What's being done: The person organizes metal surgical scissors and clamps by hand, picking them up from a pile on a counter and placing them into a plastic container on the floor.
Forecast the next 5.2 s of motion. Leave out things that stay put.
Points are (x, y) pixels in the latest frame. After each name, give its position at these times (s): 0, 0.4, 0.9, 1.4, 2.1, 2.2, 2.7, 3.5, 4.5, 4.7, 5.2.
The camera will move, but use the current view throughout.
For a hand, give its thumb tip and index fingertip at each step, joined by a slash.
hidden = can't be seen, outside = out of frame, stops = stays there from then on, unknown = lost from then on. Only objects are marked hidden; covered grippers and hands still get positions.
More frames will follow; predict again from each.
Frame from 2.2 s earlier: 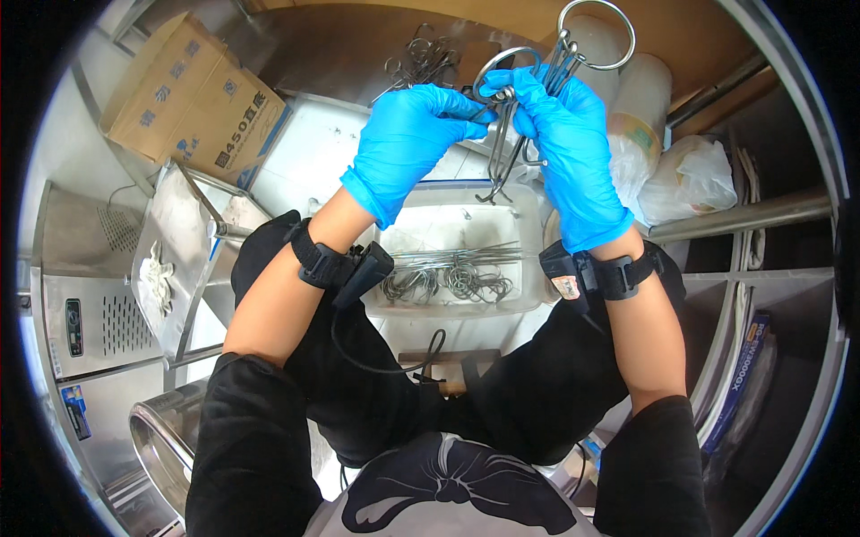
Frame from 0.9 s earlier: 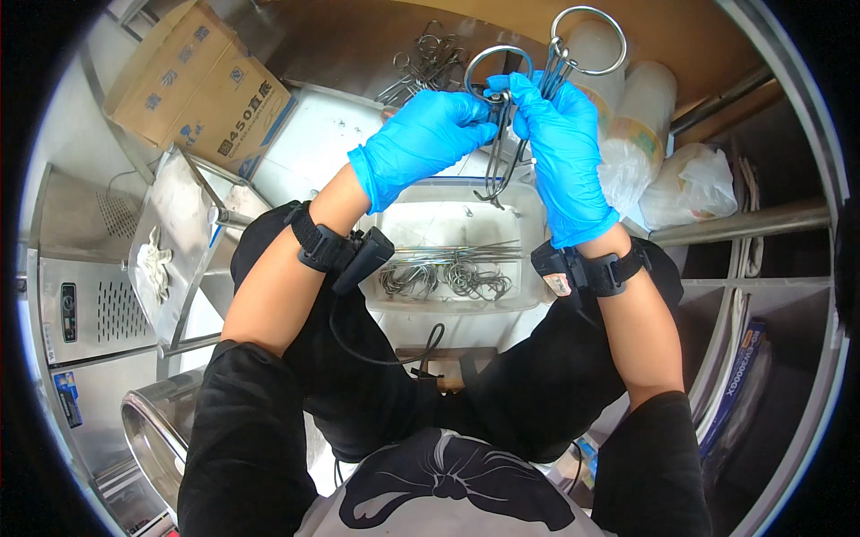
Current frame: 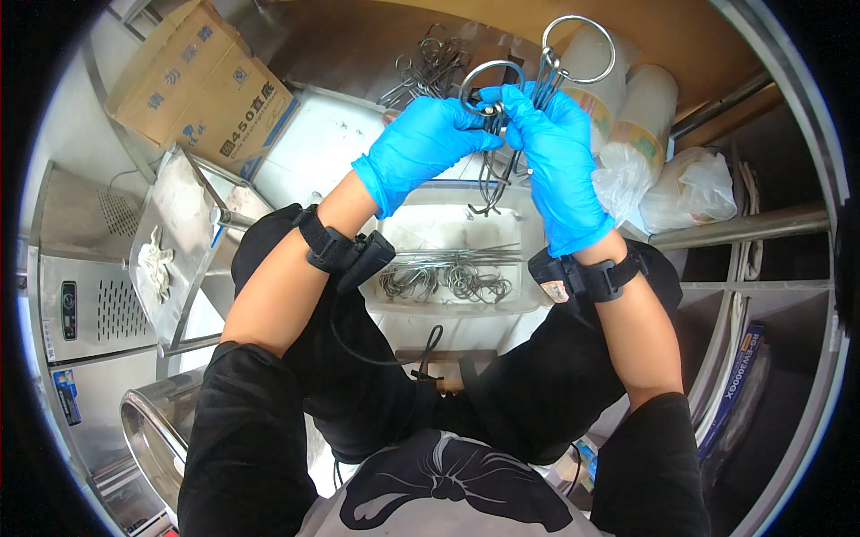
bunch of ringed metal hooks: (516, 124) (519, 118) (499, 137) (490, 151) (492, 153) (490, 155) (457, 119) (499, 176) (456, 179) (433, 191) (428, 235)
left hand: (496, 143)/(493, 126) (506, 146)/(516, 138) (499, 113)/(494, 135) (488, 158)/(506, 147) (503, 126)/(520, 144) (502, 119)/(517, 135) (470, 89)/(487, 100) (518, 165)/(526, 174) (470, 166)/(479, 163) (433, 173)/(446, 170) (423, 220)/(433, 217)
right hand: (510, 91)/(499, 97) (520, 86)/(503, 86) (514, 118)/(489, 133) (495, 150)/(484, 193) (488, 148)/(473, 161) (485, 151)/(471, 154) (472, 130)/(475, 131) (509, 123)/(497, 102) (476, 148)/(480, 111) (508, 121)/(526, 92) (539, 152)/(558, 139)

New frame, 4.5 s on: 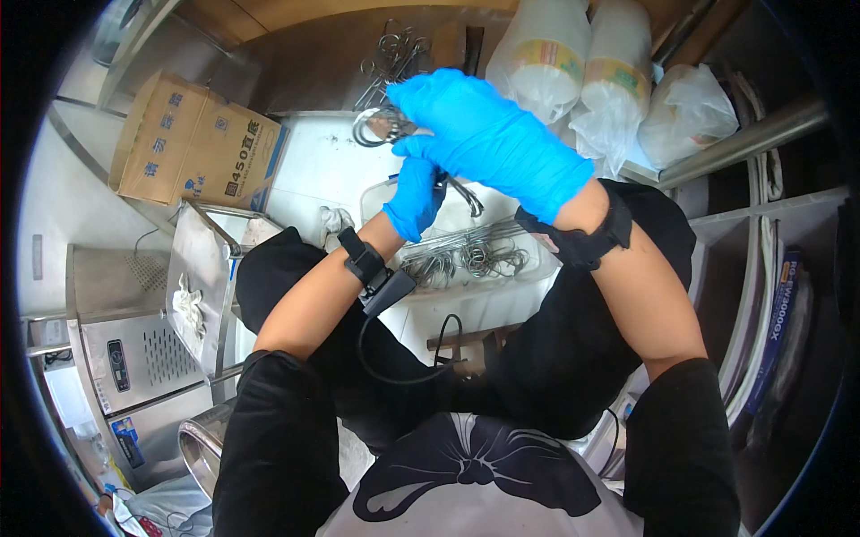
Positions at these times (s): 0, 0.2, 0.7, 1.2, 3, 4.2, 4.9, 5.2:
bunch of ringed metal hooks: (423, 164) (417, 181) (436, 222) (436, 230) (421, 209) (443, 230) (455, 231) (455, 230)
left hand: (433, 147)/(442, 142) (412, 163)/(425, 156) (427, 209)/(436, 203) (433, 220)/(440, 217) (410, 200)/(418, 190) (427, 234)/(433, 237) (422, 240)/(425, 228) (423, 242)/(423, 229)
right hand: (399, 133)/(391, 98) (413, 98)/(427, 63) (465, 115)/(486, 95) (466, 133)/(463, 104) (459, 198)/(476, 191) (483, 209)/(481, 207) (496, 223)/(498, 215) (498, 226)/(499, 213)

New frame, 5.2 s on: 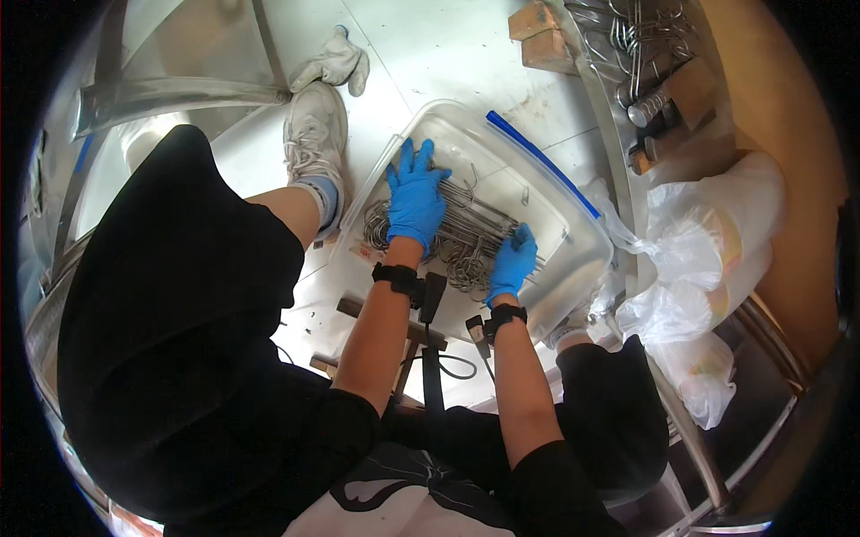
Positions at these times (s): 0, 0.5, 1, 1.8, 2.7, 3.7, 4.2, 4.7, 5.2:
bunch of ringed metal hooks: (470, 205) (468, 206) (464, 199) (461, 196) (474, 201) (463, 195) (469, 191) (475, 189) (477, 170)
left hand: (430, 191)/(445, 176) (449, 203)/(461, 184) (428, 182)/(435, 143) (410, 172)/(420, 139) (456, 202)/(466, 177) (416, 163)/(406, 162) (422, 157)/(424, 157) (439, 174)/(435, 174) (422, 150)/(410, 143)
right hand: (507, 238)/(519, 226) (505, 223)/(513, 216) (504, 224)/(512, 218) (517, 216)/(514, 215) (520, 226)/(516, 222) (509, 218)/(512, 217) (526, 221)/(520, 222) (531, 216)/(524, 219) (539, 209)/(533, 203)

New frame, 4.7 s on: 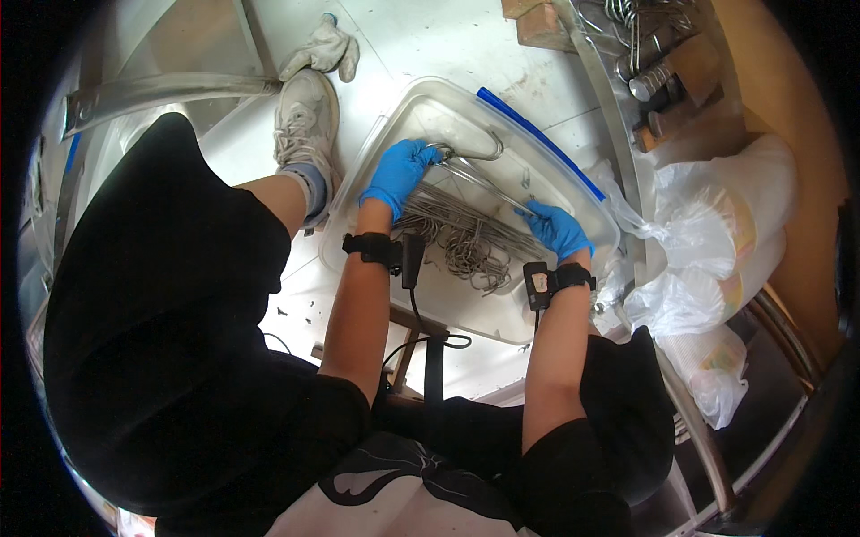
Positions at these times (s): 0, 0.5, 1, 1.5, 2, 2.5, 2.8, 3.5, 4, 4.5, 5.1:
bunch of ringed metal hooks: (473, 172) (475, 152) (477, 149) (476, 148) (470, 142) (471, 140) (473, 137) (481, 143) stops
left hand: (435, 157)/(432, 158) (417, 133)/(404, 126) (417, 119)/(419, 121) (423, 124)/(422, 125) (405, 119)/(414, 123) (403, 120)/(413, 113) (403, 109)/(415, 101) (433, 133)/(438, 127) (490, 158)/(488, 159) (481, 155)/(489, 150) (591, 97)/(587, 80)
right hand: (535, 200)/(528, 203) (543, 192)/(537, 187) (533, 192)/(531, 186) (532, 193)/(539, 187) (530, 183)/(539, 177) (526, 178)/(532, 170) (522, 175)/(526, 168) (536, 200)/(542, 193) (668, 257)/(669, 237) (735, 356)/(731, 330) (749, 355)/(747, 337)

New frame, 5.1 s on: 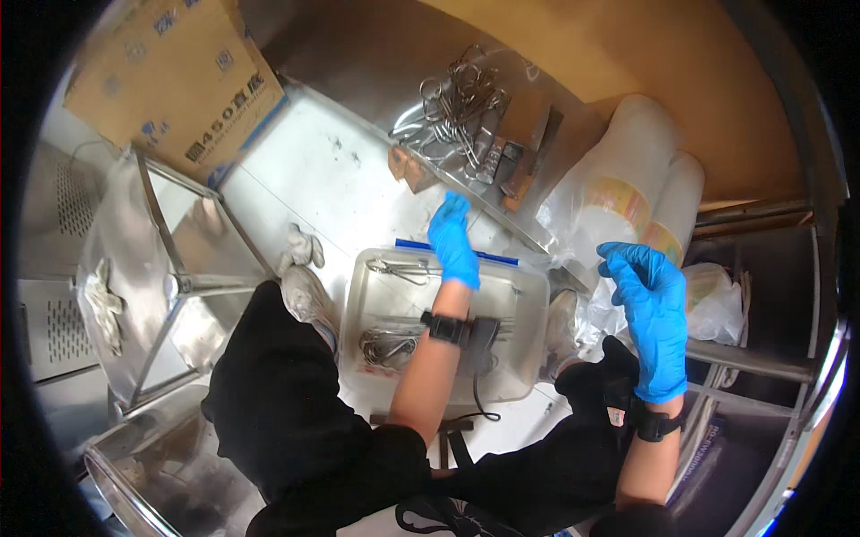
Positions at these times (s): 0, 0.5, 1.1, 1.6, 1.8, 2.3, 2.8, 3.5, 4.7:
ringed metal hook set: hidden hidden (455, 117) (484, 91) (502, 53) (601, 84) (596, 264) (574, 325) (567, 315)
ringed metal hook set: hidden hidden (451, 119) (481, 93) (499, 55) (594, 87) (589, 263) (568, 321) (476, 285)
left hand: (458, 206)/(454, 197) (449, 113)/(447, 112) (463, 119)/(455, 120) (495, 86)/(484, 87) (503, 59)/(502, 71) (566, 85)/(556, 111) (521, 327)/(508, 318) (563, 366)/(572, 325) (504, 206)/(525, 214)
right hand: (617, 264)/(612, 257) (610, 275)/(606, 267) (611, 281)/(608, 270) (605, 265)/(605, 257) (606, 260)/(606, 254) (683, 220)/(663, 214) (678, 217)/(649, 221) (597, 265)/(587, 264) (643, 269)/(614, 293)

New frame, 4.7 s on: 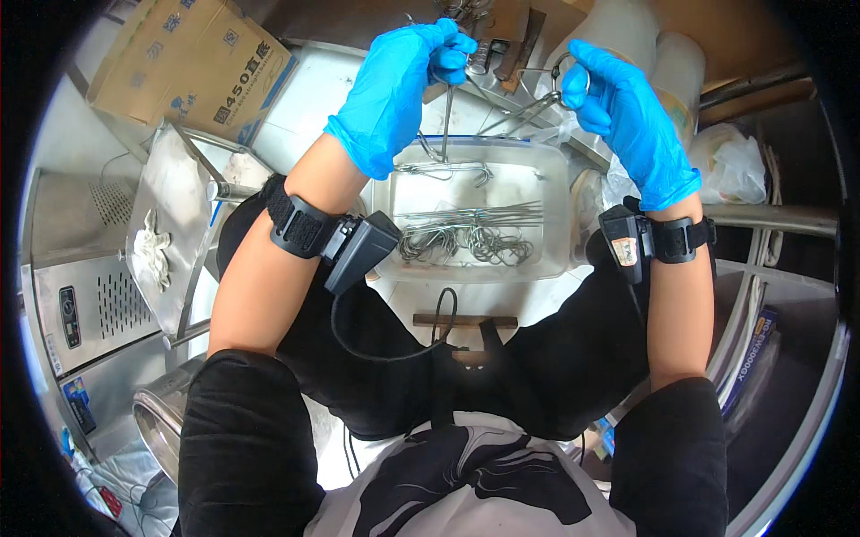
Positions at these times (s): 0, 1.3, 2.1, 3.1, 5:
ringed metal hook set: (532, 107) (510, 145) (488, 110) (509, 96) (439, 199)
ringed metal hook set: (443, 97) (470, 133) (454, 111) (433, 99) (310, 49)
left hand: (440, 29)/(465, 36) (528, 122)/(527, 112) (496, 52)/(512, 64) (454, 33)/(485, 43) (311, 1)/outside
right hand: (584, 53)/(567, 78) (529, 93)/(521, 82) (483, 121)/(481, 104) (494, 111)/(501, 109) (437, 206)/(439, 204)

